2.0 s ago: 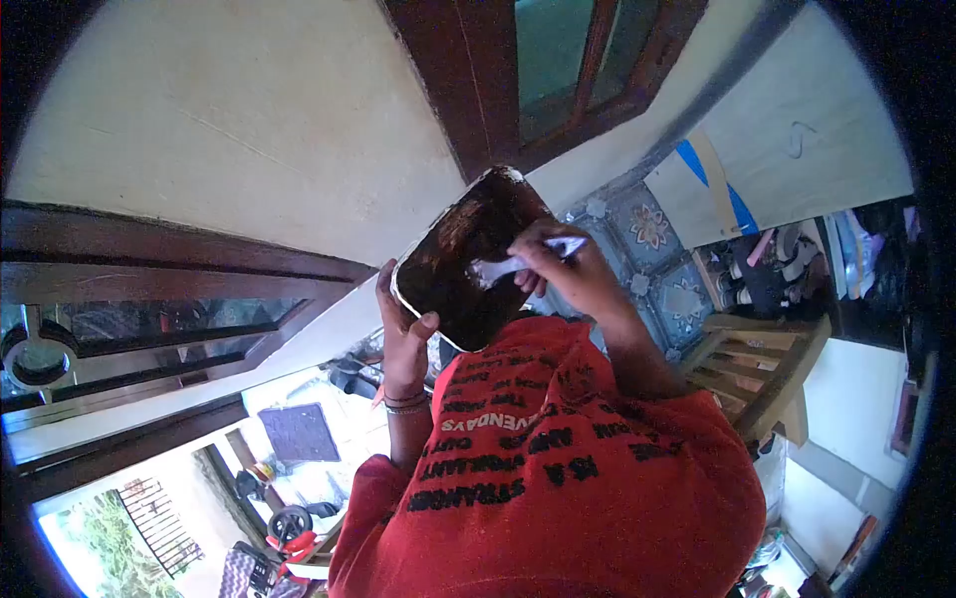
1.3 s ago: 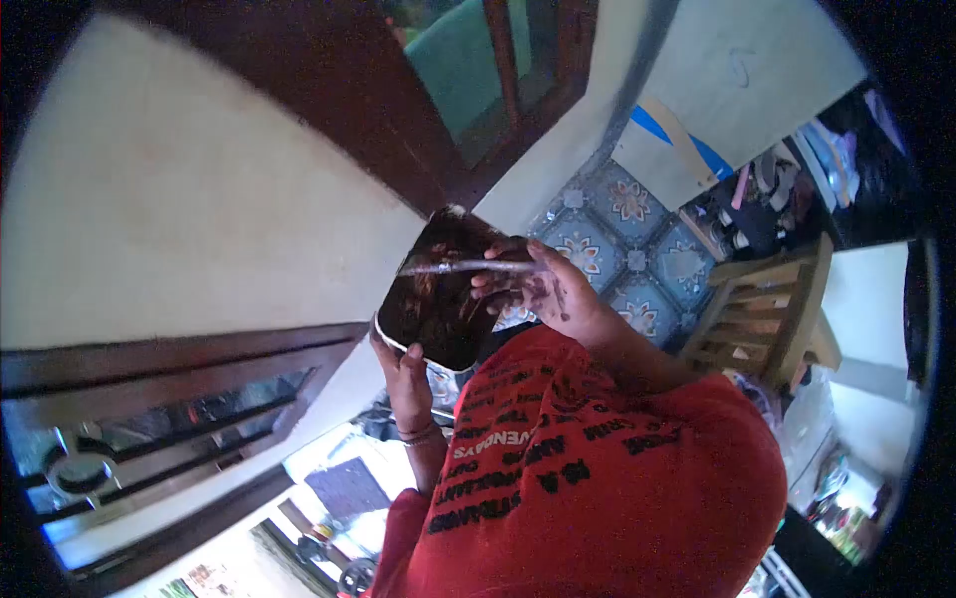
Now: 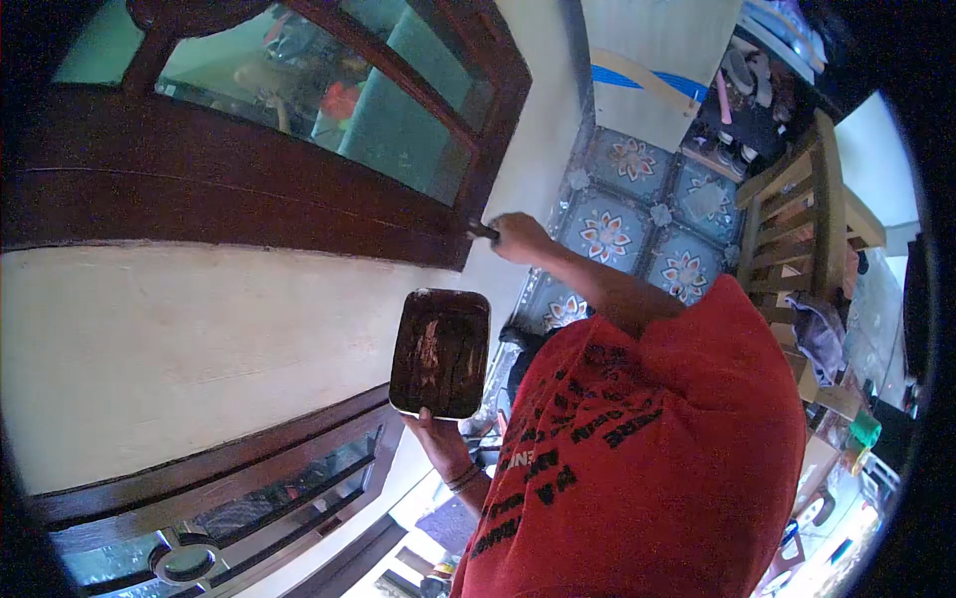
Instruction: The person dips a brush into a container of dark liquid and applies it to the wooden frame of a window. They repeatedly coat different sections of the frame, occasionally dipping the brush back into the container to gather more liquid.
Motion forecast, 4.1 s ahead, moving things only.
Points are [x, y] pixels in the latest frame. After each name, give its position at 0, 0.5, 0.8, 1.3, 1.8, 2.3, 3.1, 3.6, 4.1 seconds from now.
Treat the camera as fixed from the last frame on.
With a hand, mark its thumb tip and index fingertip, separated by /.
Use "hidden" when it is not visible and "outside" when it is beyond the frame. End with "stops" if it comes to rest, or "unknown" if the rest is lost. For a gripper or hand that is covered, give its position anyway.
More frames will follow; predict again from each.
paintbrush with purple handle: [490, 233] [503, 243] [464, 214] [498, 230] [502, 244] [489, 246] [467, 220] [415, 199] [402, 226]
right hand: [496, 244]/[500, 241] [505, 248]/[505, 242] [475, 226]/[475, 216] [502, 238]/[507, 236] [503, 251]/[505, 245] [486, 254]/[487, 246] [472, 222]/[482, 216] [431, 211]/[440, 202] [426, 242]/[423, 217]

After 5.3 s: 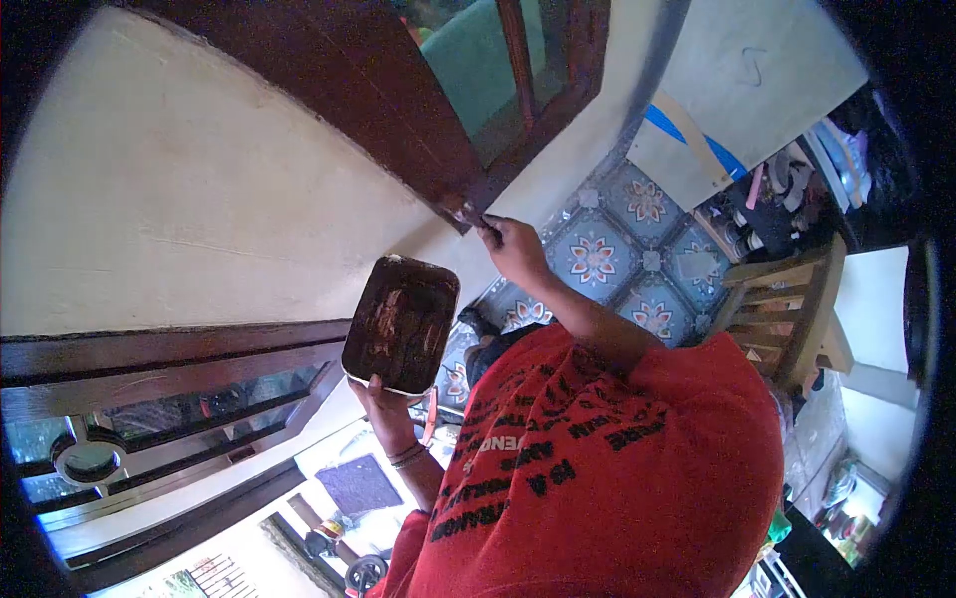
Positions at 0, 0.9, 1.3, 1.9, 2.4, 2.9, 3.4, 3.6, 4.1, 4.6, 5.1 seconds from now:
rectangular paint container: [402, 324] [402, 324] [406, 322] [424, 319] [433, 320] [437, 322] [428, 314] [422, 314] [387, 322] [378, 333] [378, 330]
paintbrush with purple handle: [474, 218] [411, 134] [516, 229] [492, 287] [486, 311] [463, 267] [457, 267] [451, 269] hidden hidden hidden
left hand: [377, 376]/[354, 355] [376, 375]/[351, 352] [381, 382]/[355, 352] [403, 382]/[360, 336] [421, 375]/[369, 335] [428, 367]/[377, 329] [412, 362]/[371, 333] [390, 374]/[362, 331] [344, 416]/[321, 355] [336, 427]/[308, 369] [342, 418]/[311, 364]
right hand: [481, 230]/[483, 223] [428, 164]/[433, 143] [525, 252]/[522, 232] [488, 297]/[480, 283] [487, 316]/[475, 309] [449, 267]/[445, 254] [479, 269]/[459, 247] [477, 292]/[447, 260] unknown

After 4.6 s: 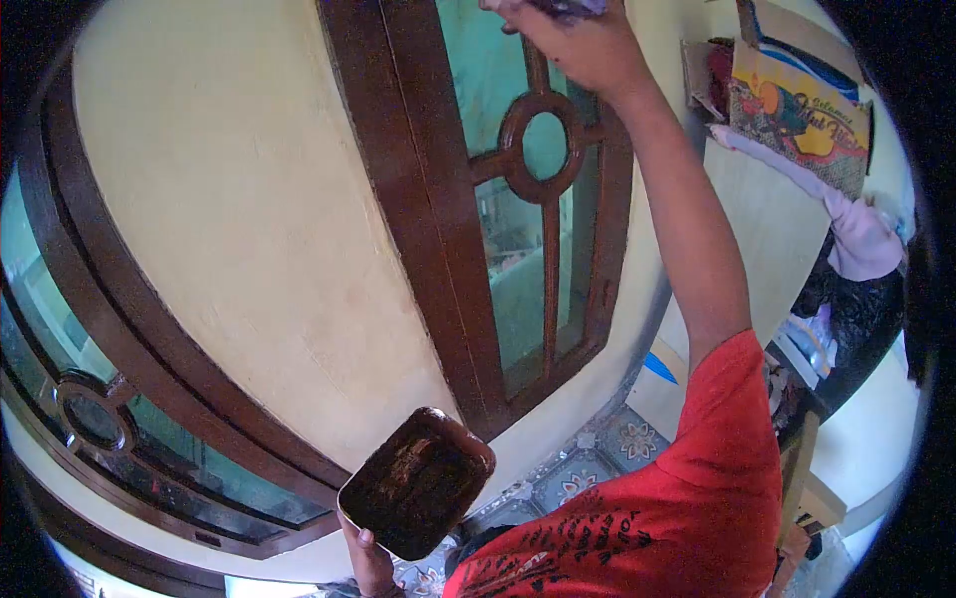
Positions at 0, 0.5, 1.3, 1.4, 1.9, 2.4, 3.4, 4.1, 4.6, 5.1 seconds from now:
paintbrush with purple handle: [545, 4] [542, 9] [524, 135] [532, 158] [530, 199] [531, 209] [532, 228] [483, 71] [451, 78] [400, 2]
right hand: outside [478, 8]/outside [526, 140]/[515, 122] [532, 176]/[514, 154] [537, 205]/[520, 186] outside [532, 243]/[521, 228] [471, 96]/[456, 79] [448, 100]/[432, 88] [386, 17]/[373, 9]

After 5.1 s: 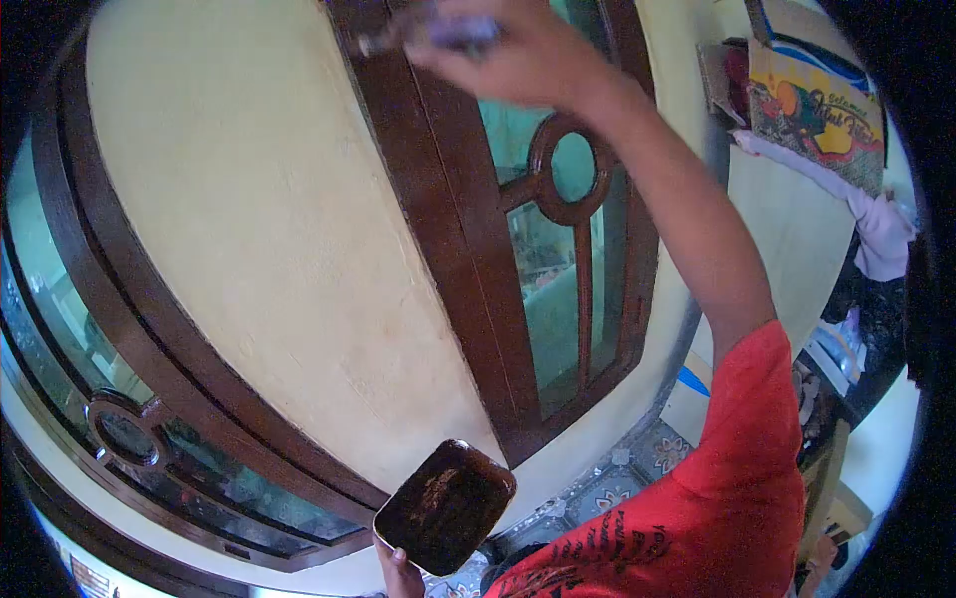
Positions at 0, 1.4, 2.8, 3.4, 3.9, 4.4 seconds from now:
rectangular paint container: [445, 507] [444, 513] [478, 518] [479, 517] [506, 522] [489, 533]
paintbrush with purple handle: [421, 33] [539, 288] [501, 520] [503, 491] [545, 525] [546, 514]
left hand: [399, 551]/[381, 518] [398, 555]/[384, 520] [462, 548]/[423, 518] [448, 534]/[425, 512] [478, 547]/[452, 521] [465, 561]/[438, 534]
right hand: [409, 49]/[395, 40] [539, 301]/[516, 286] [492, 529]/[490, 525] [514, 493]/[502, 482] [550, 525]/[533, 514] [554, 518]/[543, 511]

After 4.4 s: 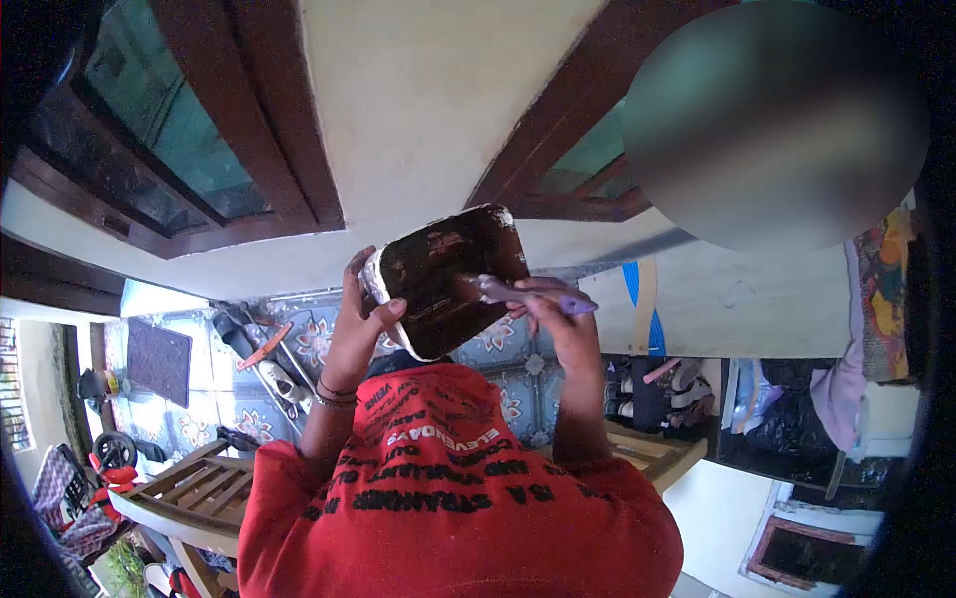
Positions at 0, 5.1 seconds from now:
paintbrush with purple handle: [520, 295] [864, 154]
right hand: [527, 305]/[518, 289] [855, 156]/[860, 153]

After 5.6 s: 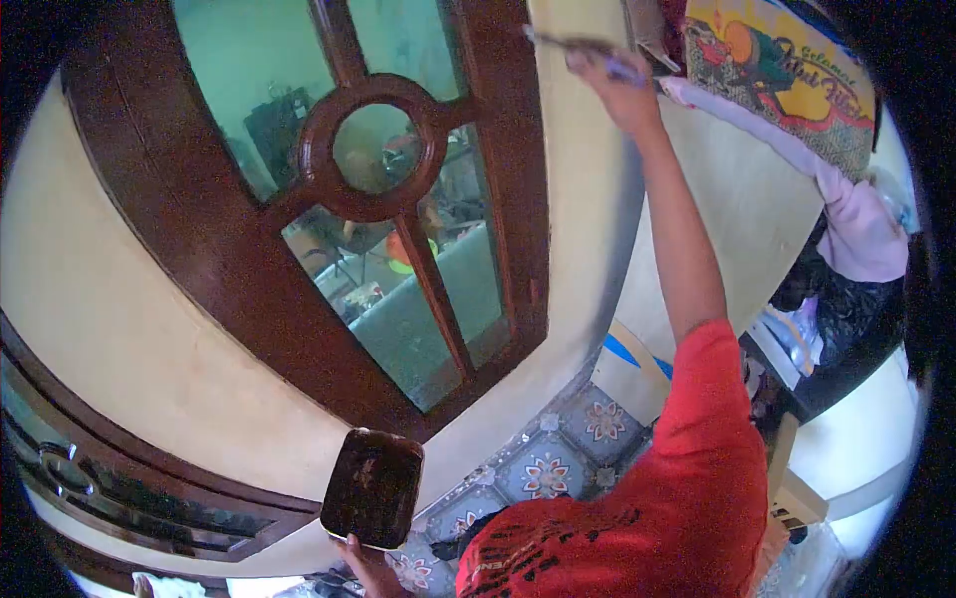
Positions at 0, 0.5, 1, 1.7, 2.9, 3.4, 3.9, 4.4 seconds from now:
rectangular paint container: hidden [377, 485] [406, 484] [400, 514] [377, 523] [407, 477] [398, 460] [395, 477]
paintbrush with purple handle: [578, 51] [591, 100] [564, 288] [452, 492] [401, 537] [441, 478] [596, 74] [579, 207]
right hand: [564, 73]/[584, 64] [585, 109]/[589, 105] [569, 285]/[567, 282] [445, 498]/[444, 491] [390, 552]/[392, 544] [446, 480]/[441, 473] [597, 78]/[597, 77] [583, 190]/[581, 192]

